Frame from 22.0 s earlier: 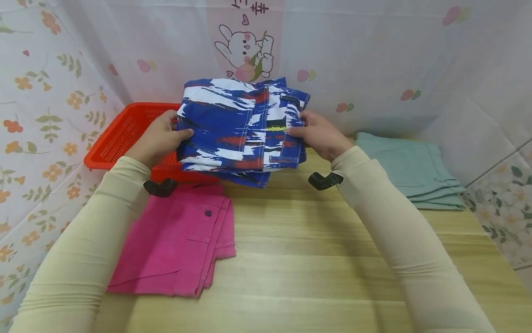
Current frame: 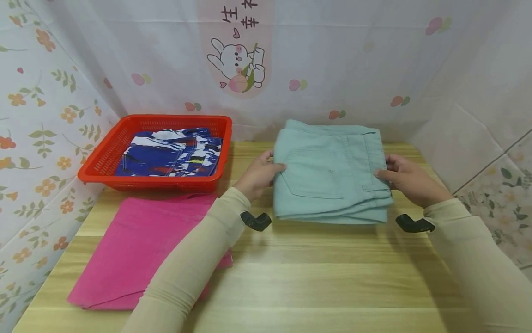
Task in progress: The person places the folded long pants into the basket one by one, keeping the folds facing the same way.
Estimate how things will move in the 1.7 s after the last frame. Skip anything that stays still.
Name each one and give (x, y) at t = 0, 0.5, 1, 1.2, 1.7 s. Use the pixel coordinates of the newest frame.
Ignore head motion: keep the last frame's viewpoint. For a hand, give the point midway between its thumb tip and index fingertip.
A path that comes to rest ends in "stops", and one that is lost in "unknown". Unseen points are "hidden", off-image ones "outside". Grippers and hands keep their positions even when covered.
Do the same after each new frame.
mint green folded pants: (330, 171) (324, 171) (316, 169) (312, 168) (301, 164)
left hand: (288, 159) (282, 158) (272, 156) (266, 155) (256, 151)
right hand: (379, 167) (372, 166) (364, 165) (360, 164) (351, 160)

